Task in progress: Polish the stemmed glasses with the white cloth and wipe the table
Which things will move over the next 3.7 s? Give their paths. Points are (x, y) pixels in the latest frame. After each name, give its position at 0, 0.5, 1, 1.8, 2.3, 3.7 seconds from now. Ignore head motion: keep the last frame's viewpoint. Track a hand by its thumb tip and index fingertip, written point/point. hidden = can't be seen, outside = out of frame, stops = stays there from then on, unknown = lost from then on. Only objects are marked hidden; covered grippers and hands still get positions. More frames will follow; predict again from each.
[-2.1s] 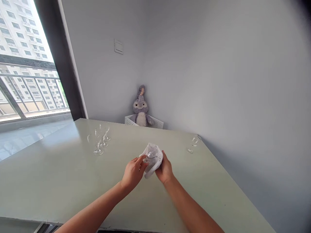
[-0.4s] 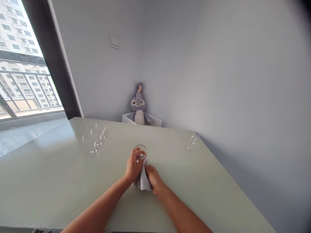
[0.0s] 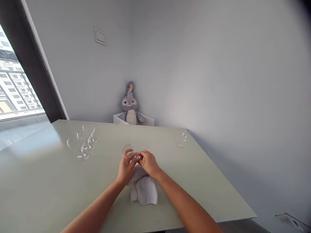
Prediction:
white cloth: (144, 188) (144, 188) (144, 188) (143, 188) (141, 181) (144, 166)
clear stemmed glass: (130, 153) (164, 139) (176, 139) stops
clear stemmed glass: (78, 148) (78, 148) (78, 148) (78, 148) (93, 146) (141, 160)
left hand: (137, 157)/(137, 155) (144, 172)/(146, 164) (143, 171)/(145, 165) (87, 151)/(70, 153) (103, 147)/(98, 146) (141, 168)/(140, 162)
right hand: (138, 158)/(136, 157) (161, 146)/(160, 149) (174, 143)/(173, 146) (146, 170)/(148, 170) (145, 162)/(145, 162) (146, 168)/(144, 169)

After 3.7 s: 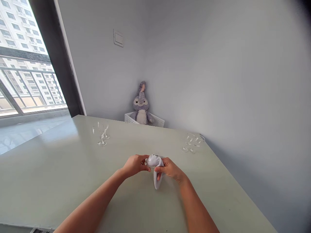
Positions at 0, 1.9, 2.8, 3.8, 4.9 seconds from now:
white cloth: (156, 169) hidden (151, 152) (141, 161) (146, 186)
clear stemmed glass: (151, 161) (148, 150) (154, 149) (137, 147) (142, 151)
left hand: (150, 169)/(149, 163) (144, 155)/(140, 162) (146, 157)/(149, 150) (142, 150)/(142, 153) (147, 156)/(141, 146)

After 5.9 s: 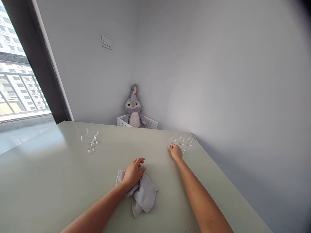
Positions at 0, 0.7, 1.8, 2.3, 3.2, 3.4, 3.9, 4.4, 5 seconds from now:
white cloth: (141, 192) (139, 191) (144, 170) (146, 171) (150, 171) (154, 167) (154, 166) (158, 143) (148, 153)
clear stemmed glass: (88, 143) (89, 143) (141, 157) (146, 160) (145, 164) (148, 159) (146, 169) (140, 154) (143, 153)
left hand: (144, 168)/(146, 160) (99, 145)/(82, 145) (138, 160)/(138, 151) (141, 162)/(144, 154) (142, 168)/(141, 170) (144, 165)/(144, 162) (144, 169)/(140, 179) (140, 160)/(140, 165) (140, 159)/(142, 156)
right hand: (170, 147)/(170, 149) (137, 179)/(144, 179) (145, 162)/(142, 155) (146, 163)/(145, 161) (148, 172)/(149, 171) (150, 165)/(150, 164) (157, 172)/(156, 175) (156, 157)/(152, 150) (149, 141)/(147, 149)

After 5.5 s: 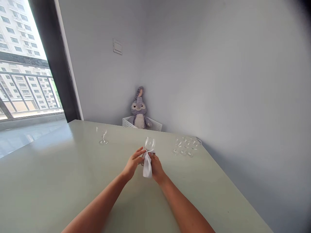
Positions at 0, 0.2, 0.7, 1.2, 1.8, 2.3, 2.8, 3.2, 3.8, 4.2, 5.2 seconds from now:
white cloth: (148, 164) (149, 169) (148, 160) (145, 166) (134, 190) (140, 188) (140, 188) (140, 188) (137, 181) (143, 175) (144, 168)
clear stemmed glass: (149, 146) (142, 151) (133, 148) (133, 148) (131, 146) (150, 150) (171, 145) stops
clear stemmed glass: (102, 136) (102, 136) (102, 136) (102, 136) (102, 136) (102, 136) (102, 136) (102, 136) (102, 136) (106, 136) (148, 152)
left hand: (144, 156)/(147, 151) (144, 156)/(147, 150) (137, 149)/(137, 150) (140, 151)/(139, 150) (137, 150)/(130, 144) (149, 162)/(144, 149) (150, 171)/(153, 166) (149, 162)/(150, 160) (112, 143)/(104, 141) (113, 135)/(106, 132) (141, 159)/(142, 148)
right hand: (149, 153)/(145, 155) (146, 159)/(145, 162) (149, 162)/(149, 160) (151, 156)/(146, 156) (139, 172)/(144, 172) (149, 158)/(148, 161) (167, 150)/(166, 154) (169, 150)/(169, 149) (137, 171)/(141, 171) (145, 163)/(146, 163) (146, 163)/(144, 153)

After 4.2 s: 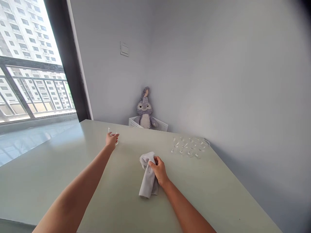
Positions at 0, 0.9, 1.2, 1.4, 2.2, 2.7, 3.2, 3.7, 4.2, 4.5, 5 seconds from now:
white cloth: (148, 174) (149, 167) (152, 168) (155, 165) (160, 168) (157, 168) (158, 160) (152, 153) (162, 159) (160, 156) (156, 163)
clear stemmed glass: (113, 135) (154, 151) (155, 158) (157, 157) (157, 159) (156, 160) (149, 162) (147, 155) (161, 162) (160, 149) (157, 147)
left hand: (119, 134)/(113, 131) (146, 158)/(148, 147) (151, 162)/(154, 152) (150, 159)/(154, 152) (152, 162)/(152, 159) (150, 161)/(149, 159) (142, 161)/(142, 166) (144, 162)/(141, 166) (152, 165)/(156, 157) (151, 158)/(154, 147) (156, 155)/(154, 148)
right hand: (150, 162)/(152, 162) (152, 162)/(150, 153) (151, 163)/(151, 166) (155, 159)/(153, 160) (161, 162)/(157, 161) (158, 164)/(154, 162) (159, 164)/(156, 163) (149, 166)/(144, 158) (166, 152)/(163, 156) (164, 153)/(159, 152) (159, 157)/(155, 157)

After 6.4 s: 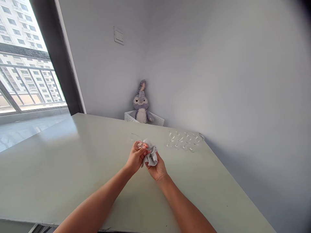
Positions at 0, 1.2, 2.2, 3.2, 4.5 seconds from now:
white cloth: (151, 156) (149, 185) (149, 185) (154, 173) (140, 140)
clear stemmed glass: (138, 142) (145, 146) (162, 138) stops
left hand: (146, 147)/(143, 145) (148, 151)/(146, 147) (150, 161)/(151, 156) (148, 154)/(148, 154) (144, 143)/(144, 136)
right hand: (154, 150)/(151, 150) (148, 154)/(147, 154) (161, 143)/(160, 145) (162, 194)/(154, 188) (156, 183)/(152, 186)

